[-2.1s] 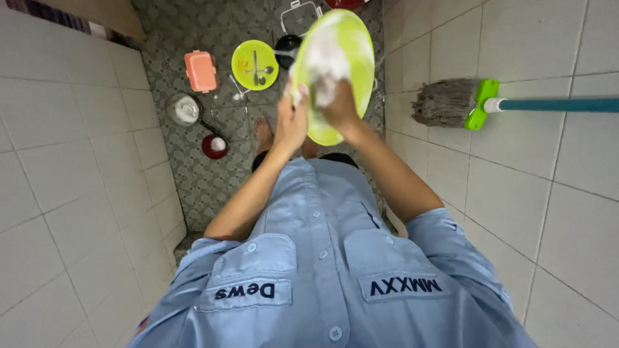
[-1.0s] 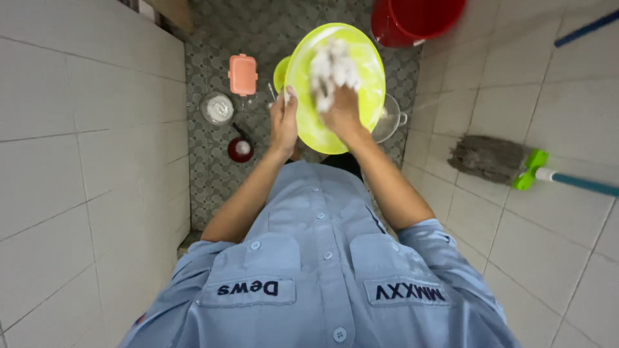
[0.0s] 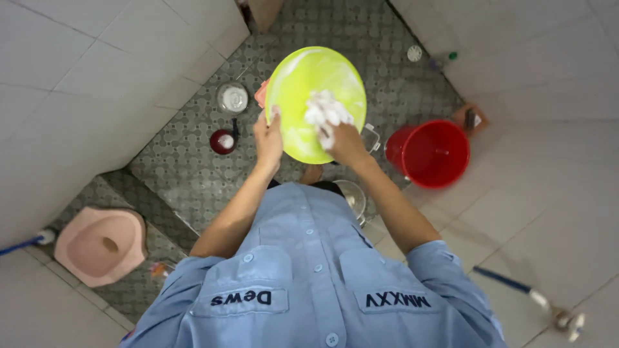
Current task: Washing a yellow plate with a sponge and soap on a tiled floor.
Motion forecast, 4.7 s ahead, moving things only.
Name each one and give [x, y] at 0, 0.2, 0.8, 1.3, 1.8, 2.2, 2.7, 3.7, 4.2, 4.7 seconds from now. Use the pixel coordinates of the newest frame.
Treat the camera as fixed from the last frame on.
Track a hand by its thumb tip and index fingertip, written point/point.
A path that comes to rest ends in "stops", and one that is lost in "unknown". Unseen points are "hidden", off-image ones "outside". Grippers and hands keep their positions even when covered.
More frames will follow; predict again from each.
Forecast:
yellow plastic plate: [315, 104] [307, 104] [289, 102] [300, 116] [296, 116] [263, 102] [248, 91] [254, 47] [277, 46] [277, 46]
yellow plastic plate: [275, 107] [275, 107] [275, 107] [275, 107] [275, 107] [275, 107] [275, 107] [275, 107] [275, 107] [293, 102]
soapy green sponge: [327, 114] [332, 98] [320, 103] [325, 98] [299, 125] [290, 119] [267, 134] [260, 130] [278, 119] [272, 121]
bunch of metal cutlery: [283, 93] [283, 93] [283, 93] [283, 93] [283, 93] [283, 93] [283, 93] [283, 93] [283, 93] [303, 78]
left hand: [276, 110]/[282, 104] [269, 113]/[272, 107] [261, 102]/[270, 98] [282, 118]/[282, 106] [281, 116]/[276, 107] [247, 109]/[249, 105] [239, 117]/[238, 111] [242, 82]/[236, 77] [279, 107]/[274, 98] [280, 101]/[281, 97]
right hand: [315, 132]/[311, 113] [323, 106]/[333, 89] [303, 130]/[301, 115] [313, 122]/[313, 106] [291, 139]/[289, 119] [287, 124]/[284, 105] [262, 132]/[266, 125] [261, 128]/[264, 127] [273, 120]/[279, 117] [272, 121]/[272, 122]

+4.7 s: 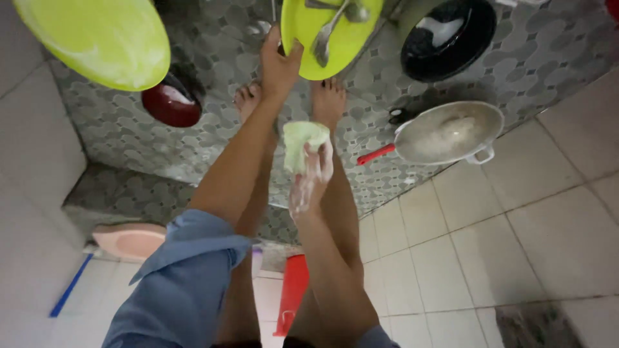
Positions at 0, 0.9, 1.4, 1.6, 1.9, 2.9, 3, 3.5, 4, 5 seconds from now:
yellow plastic plate: [329, 24] outside outside outside outside hidden hidden hidden hidden hidden
soapy green sponge: [305, 146] [465, 259] [451, 248] [463, 260] [591, 302] outside outside outside outside outside
bunch of metal cutlery: [334, 21] outside stops
left hand: [299, 43]/[296, 30] [403, 57]/[389, 34] outside outside unknown
right hand: [305, 155]/[305, 142] [472, 270]/[475, 246] [455, 268]/[444, 233] [455, 281]/[461, 249] [587, 304]/outside outside [556, 157]/[616, 98] outside outside outside

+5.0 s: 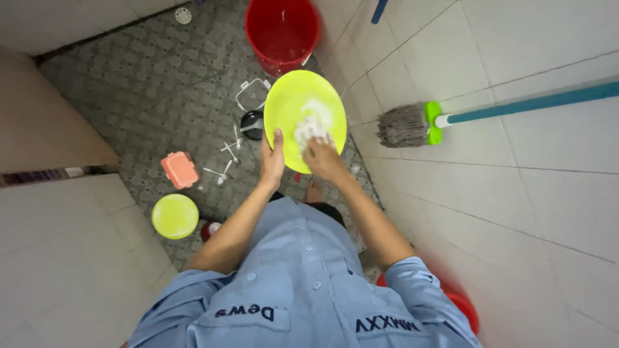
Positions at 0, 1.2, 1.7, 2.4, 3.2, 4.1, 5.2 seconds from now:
yellow plastic plate: [305, 121] [317, 122] [324, 133] [300, 127] [311, 120] [346, 111] [352, 109]
soapy green sponge: [312, 130] [323, 122] [322, 105] [314, 145] [317, 151] [348, 130] [347, 125]
left hand: [280, 131]/[282, 124] [294, 147]/[291, 138] [296, 150]/[295, 142] [284, 148]/[285, 140] [303, 150]/[294, 134] [329, 127]/[327, 121] [332, 124]/[327, 117]
right hand: [302, 151]/[302, 140] [322, 138]/[321, 131] [308, 112]/[319, 105] [309, 159]/[297, 140] [318, 160]/[308, 143] [350, 147]/[338, 126] [352, 133]/[346, 115]

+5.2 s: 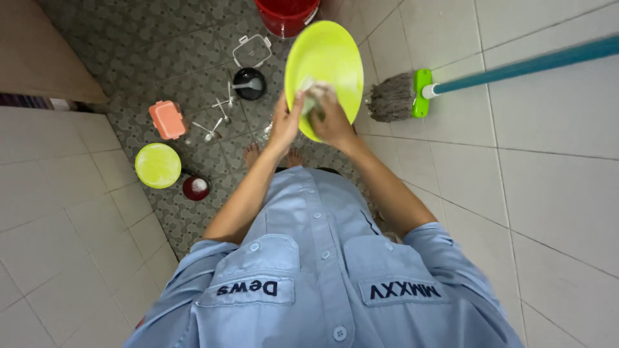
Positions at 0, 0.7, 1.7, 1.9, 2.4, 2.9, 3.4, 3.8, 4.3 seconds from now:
yellow plastic plate: [324, 80] [317, 82] [302, 76] [304, 76] [311, 83] [313, 85] [332, 93] [324, 99] [311, 85]
soapy green sponge: [315, 97] [311, 77] [323, 89] [326, 85] [332, 82] [339, 92] [343, 65] [350, 66] [308, 96]
left hand: [297, 92]/[296, 82] [299, 117]/[285, 84] [289, 119]/[277, 92] [288, 119]/[278, 95] [295, 121]/[289, 99] [291, 104]/[293, 93] [297, 104]/[300, 96] [294, 104]/[298, 95] [276, 94]/[283, 87]
right hand: [319, 107]/[317, 85] [306, 102]/[301, 75] [320, 108]/[313, 82] [320, 109]/[310, 88] [340, 92]/[328, 62] [329, 105]/[323, 85] [323, 98]/[321, 96] [334, 73]/[333, 60] [304, 99]/[308, 89]

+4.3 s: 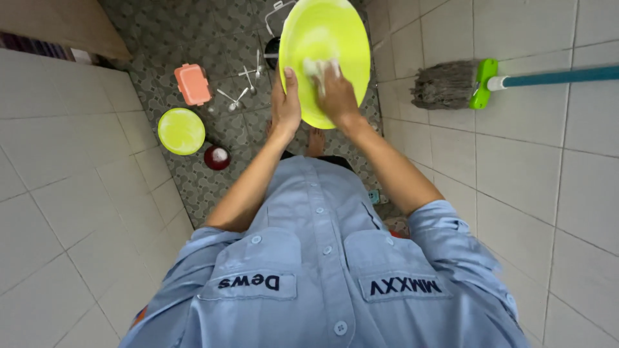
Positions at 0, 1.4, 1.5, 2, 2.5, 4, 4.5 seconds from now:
yellow plastic plate: [325, 60] [330, 43] [311, 46] [319, 56] [338, 55] [347, 65] [329, 55]
soapy green sponge: [321, 72] [312, 65] [328, 86] [345, 66] [335, 37] [306, 38] [320, 85]
left hand: [287, 69]/[294, 61] [285, 53]/[294, 48] [270, 51]/[282, 47] [278, 59]/[281, 56] [296, 54]/[300, 48] [300, 64]/[307, 60] [304, 74]/[297, 50]
right hand: [316, 75]/[322, 63] [307, 86]/[301, 76] [319, 93]/[313, 77] [327, 82]/[329, 78] [324, 60]/[323, 56] [298, 60]/[300, 63] [322, 101]/[323, 66]

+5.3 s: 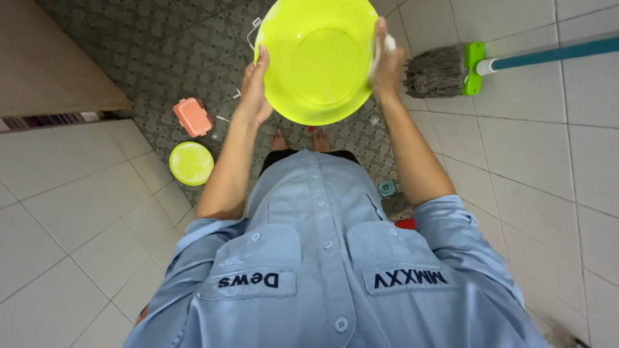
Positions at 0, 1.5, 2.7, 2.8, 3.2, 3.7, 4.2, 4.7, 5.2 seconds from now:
yellow plastic plate: [317, 58] [316, 36] [333, 82] [337, 77] [327, 49] [331, 80] [302, 46] [337, 71] [338, 78]
soapy green sponge: [383, 50] [367, 47] [360, 35] [335, 48] [401, 43] [364, 28] [354, 70] [328, 33] [353, 35]
left hand: [261, 49]/[282, 48] [295, 73]/[301, 66] [306, 101]/[313, 92] [308, 103]/[315, 94] [294, 95]/[296, 83] [296, 53]/[304, 64] [250, 55]/[268, 50] [295, 66]/[301, 64] [307, 75]/[312, 79]
right hand: [379, 29]/[370, 47] [355, 63]/[365, 37] [341, 68]/[337, 44] [327, 71]/[321, 53] [407, 26]/[384, 17] [332, 32]/[340, 18] [339, 83]/[340, 62] [312, 56]/[322, 27] [326, 31]/[325, 32]

